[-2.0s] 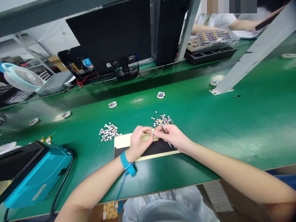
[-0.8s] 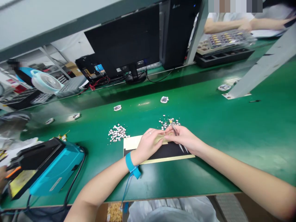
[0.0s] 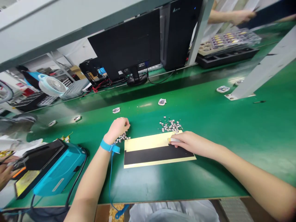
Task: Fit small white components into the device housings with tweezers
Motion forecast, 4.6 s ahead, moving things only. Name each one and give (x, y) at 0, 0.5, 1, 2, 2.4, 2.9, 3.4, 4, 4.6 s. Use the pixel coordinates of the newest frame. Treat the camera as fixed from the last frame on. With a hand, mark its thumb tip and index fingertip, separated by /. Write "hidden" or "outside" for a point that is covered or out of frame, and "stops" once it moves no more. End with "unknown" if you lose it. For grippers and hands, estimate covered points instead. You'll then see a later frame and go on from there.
metal tweezers with yellow end: (176, 141) (171, 151) (174, 141) (172, 135) (173, 134) (176, 138) (171, 150) (170, 150) (177, 140)
left hand: (131, 126)/(130, 128) (162, 138)/(163, 136) (162, 138)/(163, 135) (163, 142)/(165, 138) (163, 142)/(165, 137) (126, 128)/(124, 126) (129, 129)/(128, 126) (137, 126)/(139, 126) (165, 145)/(163, 142)
right hand: (172, 141)/(175, 148) (176, 148)/(173, 147) (166, 141)/(170, 142) (161, 138)/(161, 140) (162, 137)/(165, 139) (171, 144)/(174, 143) (182, 145)/(167, 143) (179, 147)/(168, 147) (162, 138)/(165, 136)

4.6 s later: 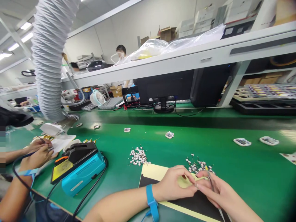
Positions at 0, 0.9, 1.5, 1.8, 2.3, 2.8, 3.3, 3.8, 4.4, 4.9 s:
metal tweezers with yellow end: (214, 190) (214, 190) (211, 183) (209, 184) (214, 189) (211, 188) (206, 184) (207, 186) (209, 187) (215, 180)
left hand: (197, 189)/(195, 185) (196, 185)/(194, 184) (192, 181)/(192, 180) (193, 183)/(191, 183) (194, 184)/(192, 183) (193, 183)/(191, 183) (192, 183)/(192, 183) (193, 183)/(192, 184) (194, 184)/(192, 185) (185, 173)/(184, 168)
right hand: (195, 179)/(196, 178) (195, 178)/(197, 179) (193, 179)/(196, 186) (192, 181)/(194, 186) (193, 179)/(194, 183) (191, 180)/(194, 186) (191, 180)/(195, 189) (192, 179)/(195, 189) (192, 176)/(194, 185) (201, 180)/(204, 181)

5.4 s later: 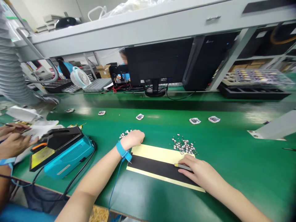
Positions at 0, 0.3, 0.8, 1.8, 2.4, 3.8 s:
metal tweezers with yellow end: (184, 167) (182, 169) (178, 169) (186, 154) (185, 156) (181, 157)
left hand: (137, 142)/(139, 145) (152, 145)/(158, 148) (171, 160)/(173, 160) (172, 155)/(175, 151) (174, 158)/(178, 146) (175, 163)/(183, 154)
right hand: (181, 167)/(179, 165) (182, 168)/(178, 166) (187, 167)/(178, 167) (176, 155)/(180, 161) (175, 156)/(176, 160) (173, 159)/(175, 162)

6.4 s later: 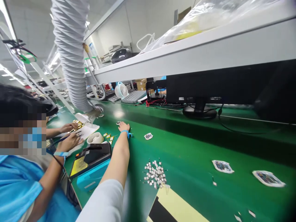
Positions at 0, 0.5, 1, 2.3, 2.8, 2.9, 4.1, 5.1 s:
white device housing with circuit board: (118, 123) (121, 124) (151, 133) (239, 186) stops
left hand: (127, 124)/(125, 123) (129, 125)/(126, 124) (155, 138)/(154, 134) (171, 190)/(169, 187) (179, 200)/(176, 200) (177, 201)/(175, 203) outside outside

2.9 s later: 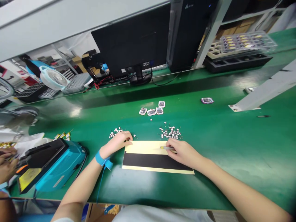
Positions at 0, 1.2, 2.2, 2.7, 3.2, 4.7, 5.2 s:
metal tweezers with yellow end: (169, 149) (178, 139) (174, 143) (173, 143) (172, 143) (177, 136) (177, 134)
left hand: (132, 142)/(132, 143) (168, 148)/(165, 145) (163, 147)/(165, 141) (164, 149)/(166, 141) (164, 149)/(167, 142) (154, 116)/(154, 116) (160, 126)/(162, 123)
right hand: (164, 150)/(167, 148) (166, 138)/(166, 136) (164, 146)/(167, 148) (163, 148)/(167, 151) (163, 148)/(166, 151) (175, 139)/(176, 136) (175, 136)/(176, 133)

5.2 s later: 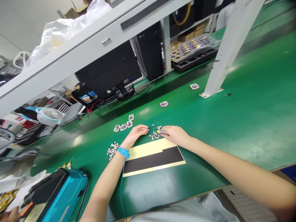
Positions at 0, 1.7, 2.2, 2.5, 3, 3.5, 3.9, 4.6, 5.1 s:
metal tweezers with yellow end: (163, 133) hidden hidden hidden (64, 145) (43, 150) (54, 148) (60, 147) (43, 151)
white device housing with circuit board: (117, 128) (104, 138) (85, 137) (4, 172) (6, 164) (17, 156) (23, 155) (32, 153) (33, 154)
left hand: (147, 130)/(148, 127) (112, 134)/(111, 132) (101, 129)/(97, 126) (74, 144)/(56, 129) (76, 154)/(51, 142) (74, 154)/(65, 155) (71, 156)/(61, 160) stops

